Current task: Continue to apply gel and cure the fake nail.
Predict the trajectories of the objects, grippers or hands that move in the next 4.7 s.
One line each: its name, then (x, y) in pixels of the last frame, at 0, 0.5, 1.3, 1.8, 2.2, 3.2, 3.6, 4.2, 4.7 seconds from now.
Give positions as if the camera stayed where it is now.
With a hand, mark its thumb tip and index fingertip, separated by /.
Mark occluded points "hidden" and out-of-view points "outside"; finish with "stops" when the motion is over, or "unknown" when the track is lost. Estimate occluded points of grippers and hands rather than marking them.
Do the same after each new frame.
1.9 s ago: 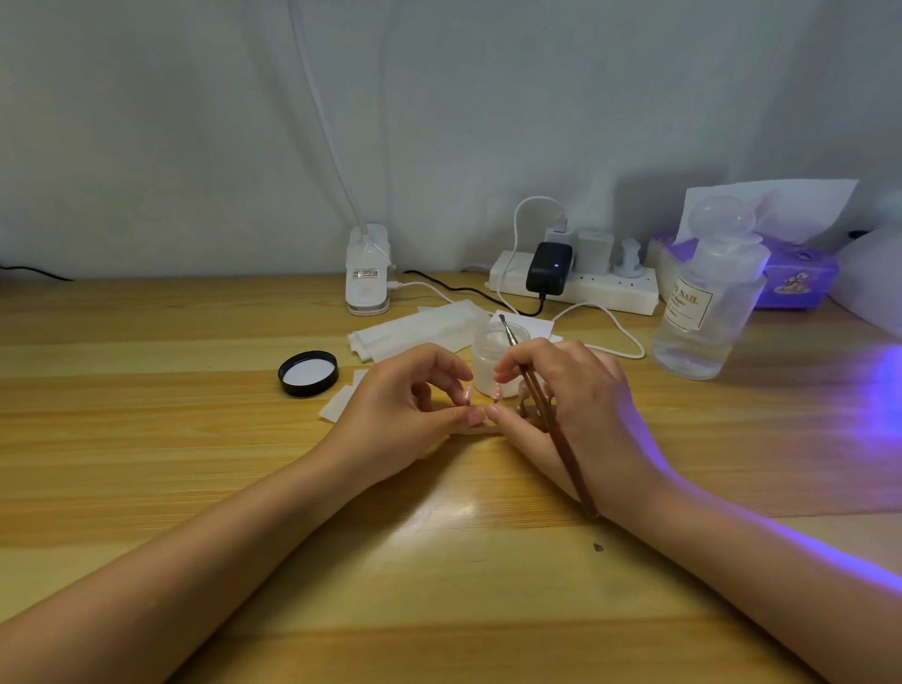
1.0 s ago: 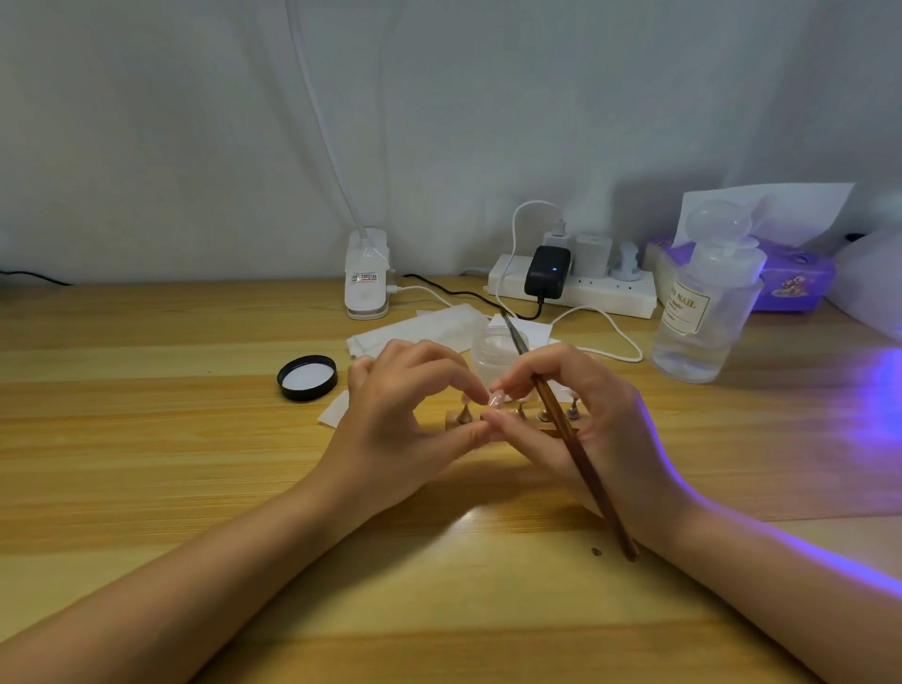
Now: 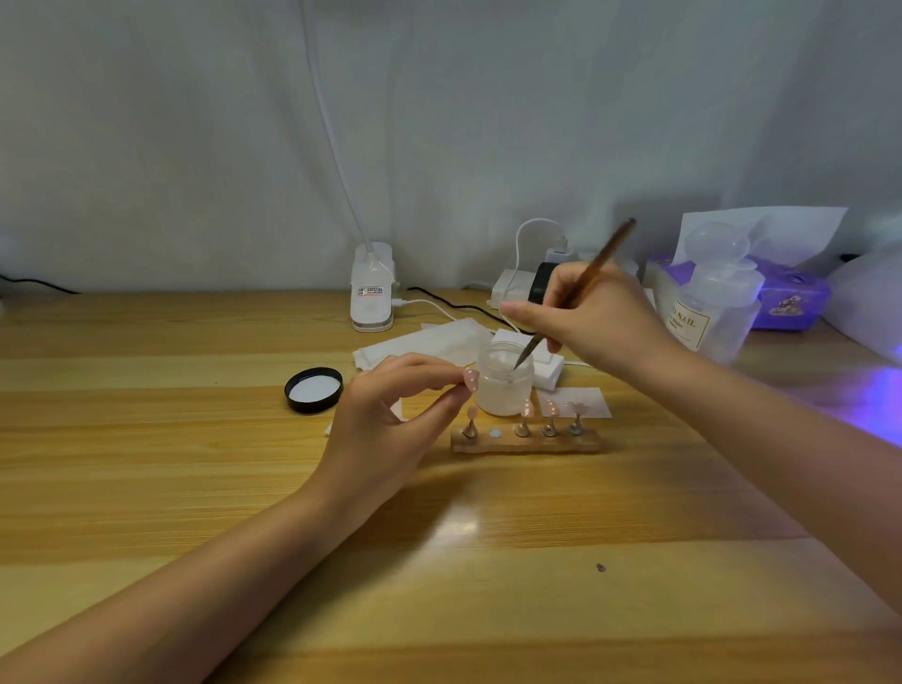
brown-handled nail brush: (576, 292) (578, 294) (656, 389) (617, 436) (615, 437) (614, 446) (608, 445) (635, 449) (632, 444)
left hand: (473, 390)/(482, 360) (472, 391)/(483, 366) (472, 391)/(485, 365) (473, 395)/(488, 367) (471, 397)/(490, 368) (471, 399)/(484, 361) (472, 399)/(485, 363) (472, 400)/(491, 374) (473, 399)/(489, 378)
right hand: (497, 297)/(533, 316) (507, 287)/(539, 306) (599, 338)/(566, 349) (563, 370)/(516, 386) (575, 367)/(516, 389) (563, 371)/(512, 406) (562, 371)/(509, 399) (576, 369)/(526, 417) (579, 363)/(526, 404)

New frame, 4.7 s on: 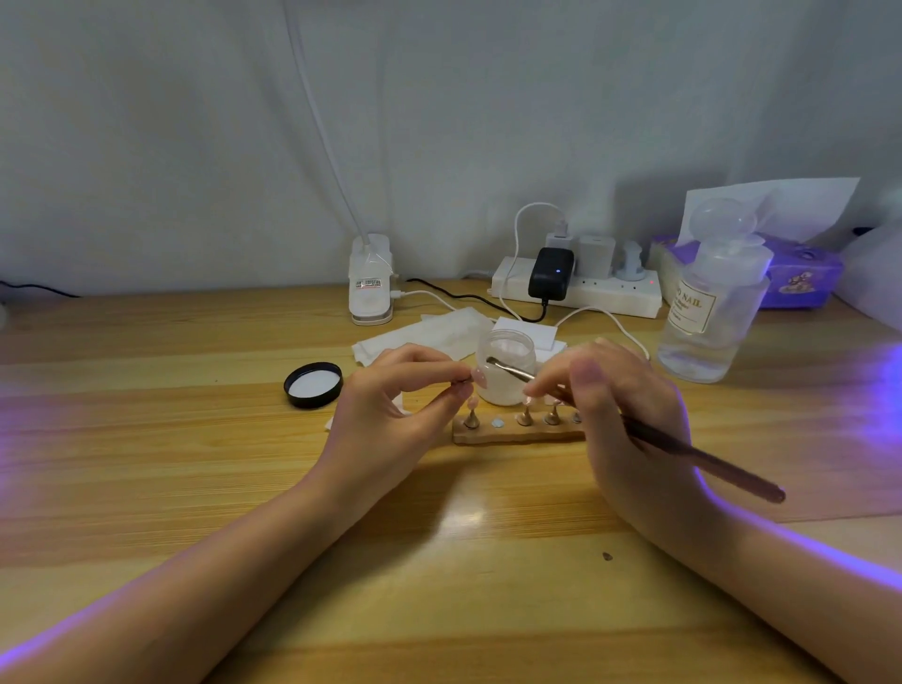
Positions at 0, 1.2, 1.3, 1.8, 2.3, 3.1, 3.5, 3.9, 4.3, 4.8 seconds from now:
brown-handled nail brush: (636, 429) (628, 424) (634, 415) (631, 431) (624, 449) (630, 431) (634, 424) (640, 418) (638, 419) (630, 441)
right hand: (579, 347)/(526, 392) (577, 348)/(527, 390) (586, 346)/(536, 385) (579, 346)/(525, 388) (572, 360)/(517, 398) (580, 351)/(529, 387) (586, 349)/(534, 383) (596, 346)/(541, 382) (592, 350)/(540, 381) (574, 353)/(524, 390)

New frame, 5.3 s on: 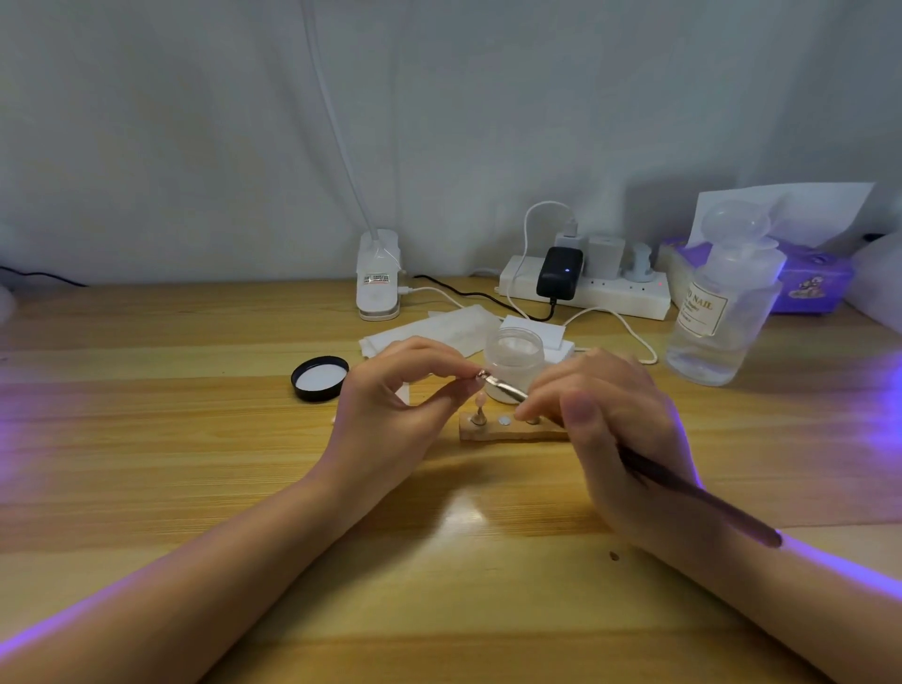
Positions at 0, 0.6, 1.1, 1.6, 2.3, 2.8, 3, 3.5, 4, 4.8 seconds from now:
brown-handled nail brush: (630, 458) (630, 446) (618, 436) (624, 427) (647, 457) (642, 450) (617, 448) (622, 455) (648, 461) (630, 451)
left hand: (482, 381)/(488, 361) (478, 377)/(492, 340) (476, 375)/(494, 347) (472, 372)/(489, 342) (474, 372)/(488, 337) (477, 375)/(491, 339) (474, 378)/(489, 342) (474, 375)/(491, 343) (480, 378)/(498, 353) (483, 381)/(497, 349)
right hand: (576, 366)/(519, 402) (583, 357)/(521, 391) (574, 358)/(514, 384) (564, 362)/(545, 354) (605, 361)/(527, 410) (600, 359)/(533, 401) (563, 365)/(514, 398) (560, 377)/(523, 411) (575, 379)/(537, 428) (570, 372)/(527, 409)

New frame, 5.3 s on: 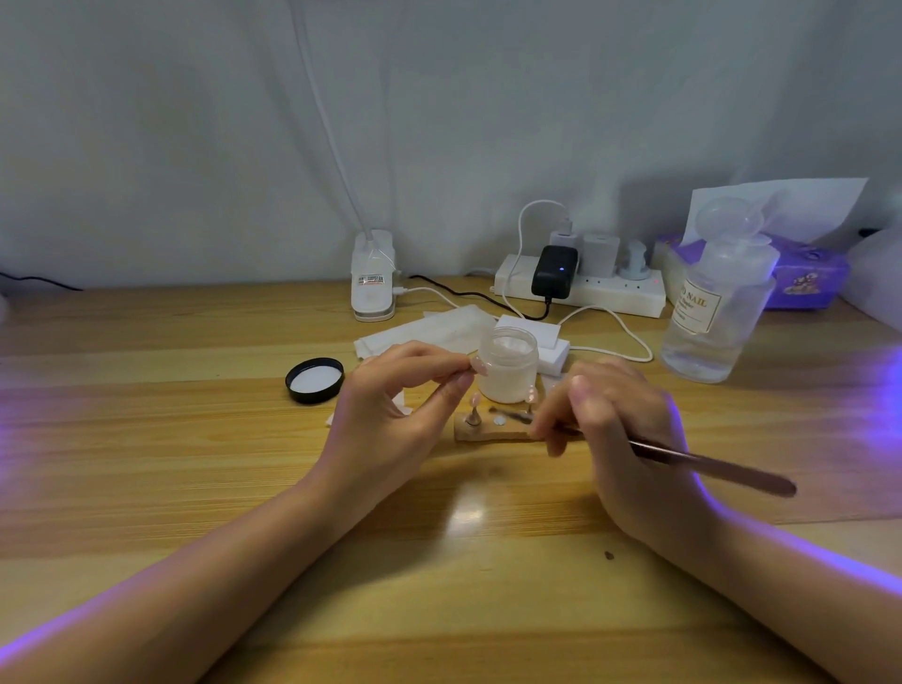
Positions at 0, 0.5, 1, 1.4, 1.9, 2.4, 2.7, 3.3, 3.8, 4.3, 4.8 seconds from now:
brown-handled nail brush: (641, 450) (639, 449) (634, 451) (634, 462) (639, 395) (637, 396) (634, 396) (623, 398) (582, 414) (590, 415) (631, 389)
pink fake nail on metal holder: (476, 364) (475, 366) (470, 367) (468, 367) (458, 367) (498, 394) (511, 402) (506, 407) (503, 404) (502, 412) (502, 412)
pink fake nail on metal holder: (531, 403) (531, 403) (531, 403) (531, 403) (531, 403) (531, 403) (531, 403) (531, 403) (527, 402) (524, 393) (501, 372)
left hand: (470, 377)/(484, 347) (470, 376)/(484, 349) (474, 374)/(480, 343) (472, 375)/(478, 349) (472, 372)/(480, 356) (510, 401)/(509, 348) (522, 412)/(511, 361) (518, 419)/(513, 365) (518, 421)/(513, 372) (537, 418)/(530, 395) (505, 383)/(510, 342)
right hand: (576, 372)/(531, 428) (580, 368)/(535, 418) (572, 371)/(522, 413) (562, 381)/(525, 430) (592, 331)/(562, 342) (584, 337)/(562, 342) (582, 337)/(561, 342) (545, 360)/(549, 365) (517, 399)/(532, 382) (515, 392)/(527, 374) (572, 330)/(552, 308)

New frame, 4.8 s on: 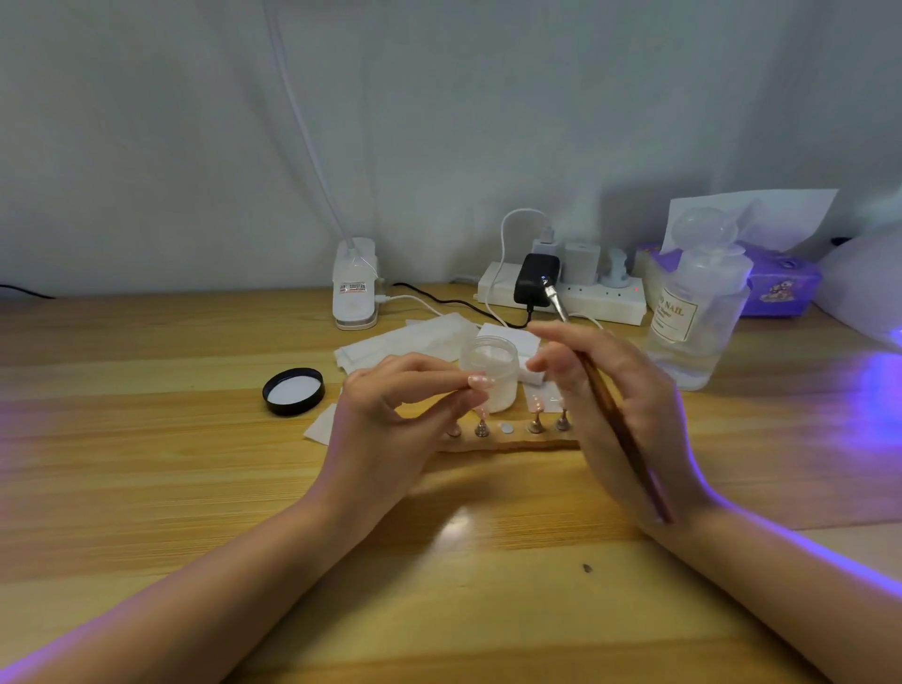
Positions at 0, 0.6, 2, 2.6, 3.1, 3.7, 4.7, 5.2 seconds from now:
brown-handled nail brush: (606, 401) (566, 283) (664, 340) (607, 439) (606, 439) (625, 441) (627, 432) (624, 434)
pink fake nail on metal holder: (478, 384) (463, 376) (447, 363) (466, 380) stops
left hand: (483, 394)/(487, 353) (468, 386)/(477, 358) (453, 372)/(463, 348) (460, 387)/(478, 355) (461, 387)/(475, 354) (462, 386)/(478, 350) (463, 381)/(477, 358) (466, 386)/(471, 357)
right hand: (547, 342)/(528, 318) (490, 284)/(526, 304) (606, 287)/(574, 308) (566, 364)/(507, 392) (563, 366)/(505, 397) (573, 364)/(517, 409) (576, 357)/(528, 402) (570, 353)/(520, 390)

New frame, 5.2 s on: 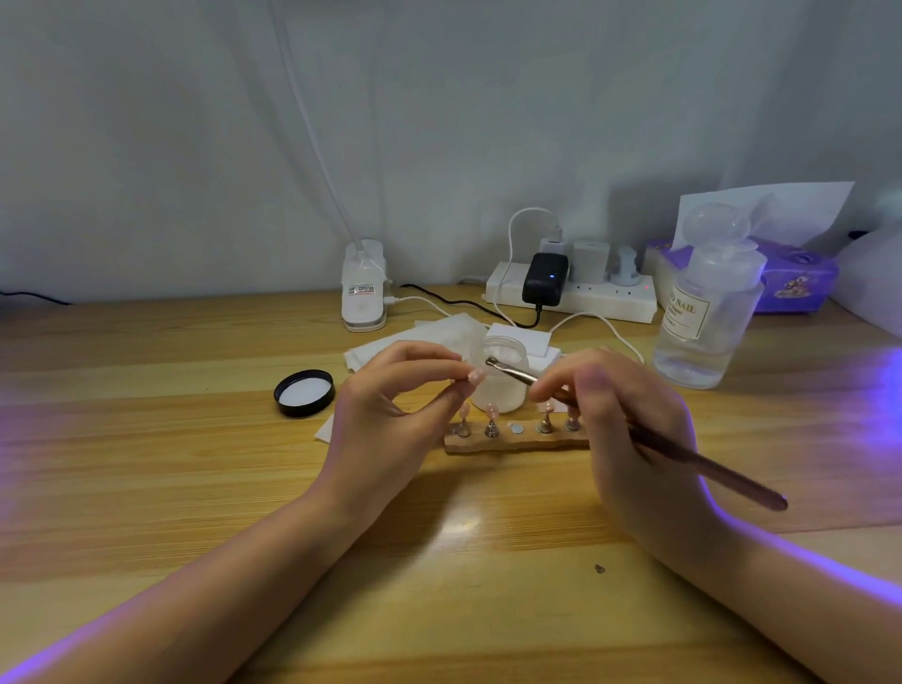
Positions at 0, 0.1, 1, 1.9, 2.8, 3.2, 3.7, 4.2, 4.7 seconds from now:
brown-handled nail brush: (636, 433) (616, 444) (626, 437) (637, 425) (630, 427) (634, 413) (632, 419) (630, 424) (630, 437)
right hand: (580, 352)/(529, 390) (563, 360)/(511, 395) (571, 356)/(518, 395) (582, 353)/(533, 385) (577, 355)/(528, 390) (589, 348)/(540, 377) (582, 352)/(533, 383) (577, 354)/(529, 387) (569, 361)/(523, 397)

